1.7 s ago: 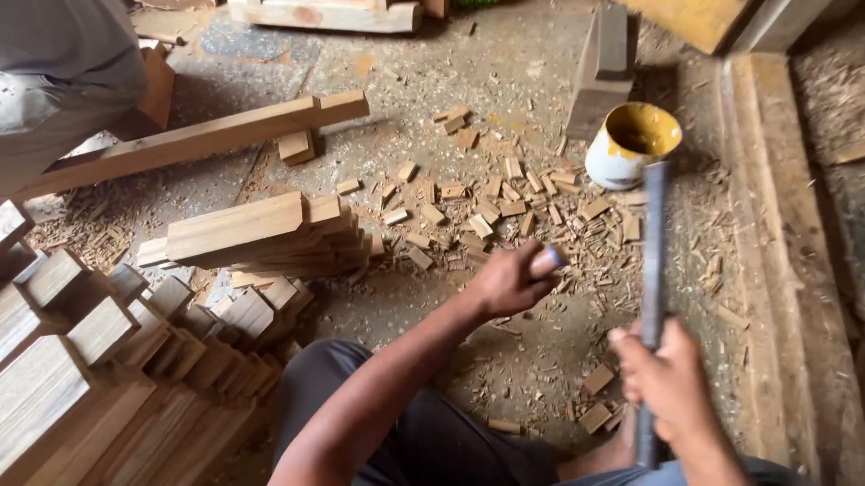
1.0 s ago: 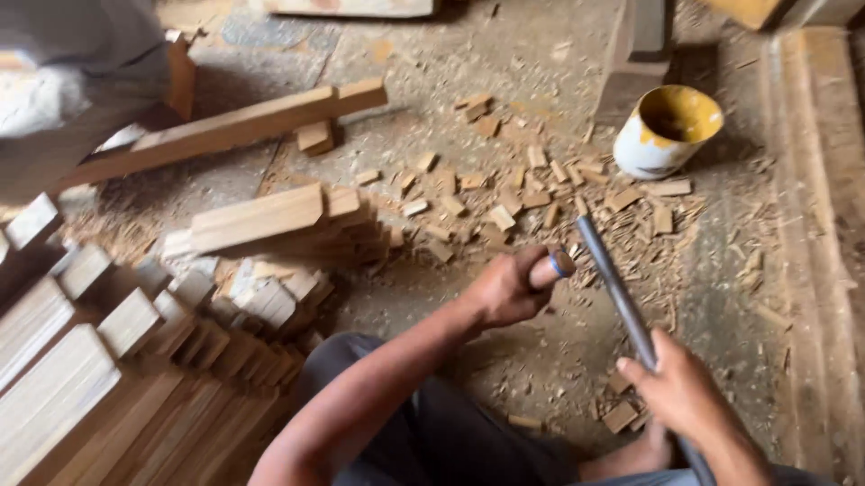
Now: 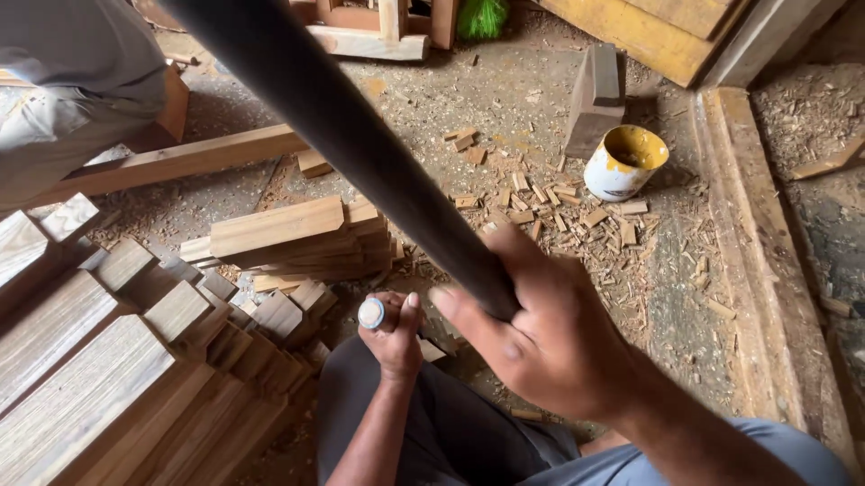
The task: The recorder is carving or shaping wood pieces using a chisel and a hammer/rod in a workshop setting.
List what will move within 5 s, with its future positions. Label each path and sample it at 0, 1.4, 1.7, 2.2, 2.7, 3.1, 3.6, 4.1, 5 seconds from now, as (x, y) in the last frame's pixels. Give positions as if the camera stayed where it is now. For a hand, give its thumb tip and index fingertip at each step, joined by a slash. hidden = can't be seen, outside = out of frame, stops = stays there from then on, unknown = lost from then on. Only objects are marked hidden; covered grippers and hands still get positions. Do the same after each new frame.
dark metal rod: (378, 169) (420, 278) (451, 321) (453, 280) (400, 277) (279, 225) (383, 159) (269, 265) (467, 331)
wooden-handled chisel with blue bands: (385, 317) (406, 315) (397, 323) (392, 319) (399, 315) (394, 317) (397, 320) (401, 323) (405, 321)
left hand: (413, 300)/(401, 308) (435, 301)/(423, 316) (432, 300)/(419, 307) (421, 305)/(406, 309) (428, 307)/(417, 312) (420, 305)/(410, 320) (428, 301)/(424, 296) (436, 308)/(428, 302) (439, 310)/(427, 316)
right hand: (441, 298)/(471, 296) (471, 293)/(471, 294) (499, 315)/(493, 317) (506, 315)/(507, 309) (468, 320)/(480, 315) (420, 301)/(422, 283) (394, 253)/(416, 259) (435, 298)/(432, 295) (518, 330)/(505, 330)

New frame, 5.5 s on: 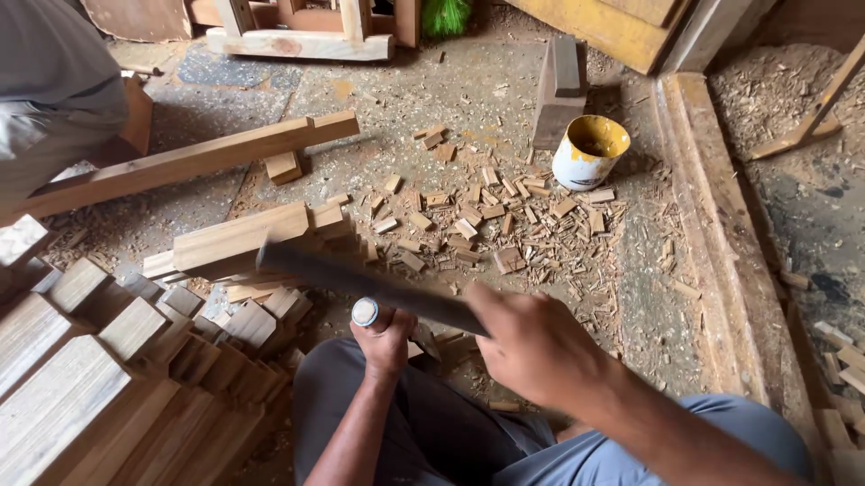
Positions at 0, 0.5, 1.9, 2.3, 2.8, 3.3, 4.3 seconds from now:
dark metal rod: (416, 301) (515, 328) (664, 326) (652, 324) (631, 327) (635, 322) (569, 343)
wooden-handled chisel with blue bands: (377, 319) (465, 318) (632, 332) (622, 330) (601, 338) (589, 350) (425, 276)
short wooden workpiece: (412, 350) (412, 350) (401, 326) (430, 329) (428, 356) (438, 349) (418, 355)
left hand: (406, 307)/(401, 318) (478, 316)/(476, 305) (351, 325)/(353, 314) (445, 328)/(431, 319) (450, 357)/(440, 347) (495, 328)/(488, 308) (451, 262)/(428, 243)
right hand: (479, 321)/(479, 320) (504, 388)/(501, 351) (616, 339)/(622, 329) (609, 343)/(611, 335) (588, 351)/(590, 344) (576, 357)/(577, 345) (541, 378)/(545, 373)

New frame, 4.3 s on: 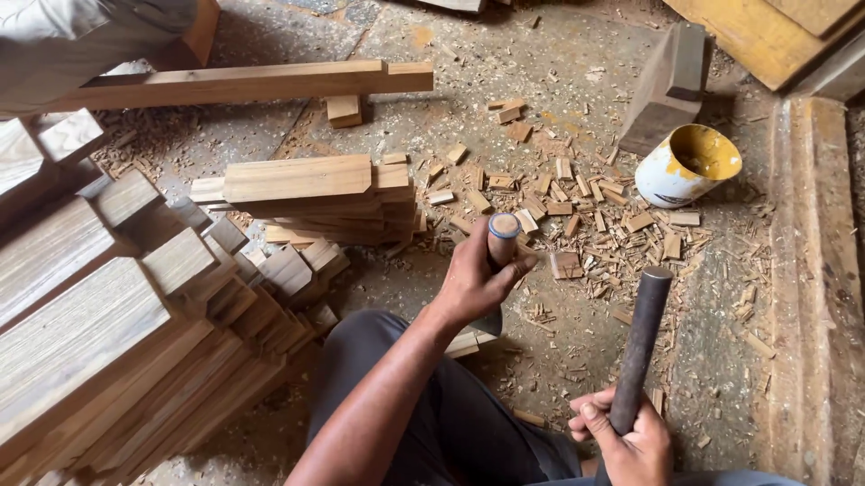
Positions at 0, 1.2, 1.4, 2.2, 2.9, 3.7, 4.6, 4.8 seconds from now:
dark metal rod: (632, 375) (616, 371) (615, 372) (577, 285) (549, 332) (734, 351) (757, 322) (682, 307)
wooden-handled chisel with blue bands: (496, 267) (477, 263) (478, 261) (491, 286) (491, 314) (597, 260) (567, 261) (500, 282)
left hand: (530, 259)/(508, 231) (512, 251)/(495, 245) (511, 251)/(493, 247) (515, 293)/(508, 286) (521, 312)/(511, 301) (621, 274)/(605, 258) (588, 278)/(581, 260) (550, 283)/(527, 273)
right hand: (590, 403)/(595, 399) (583, 407)/(588, 401) (582, 408)/(589, 401) (594, 311)/(608, 309) (594, 359)/(588, 349) (689, 362)/(704, 367) (714, 331)/(729, 334) (657, 332)/(670, 337)

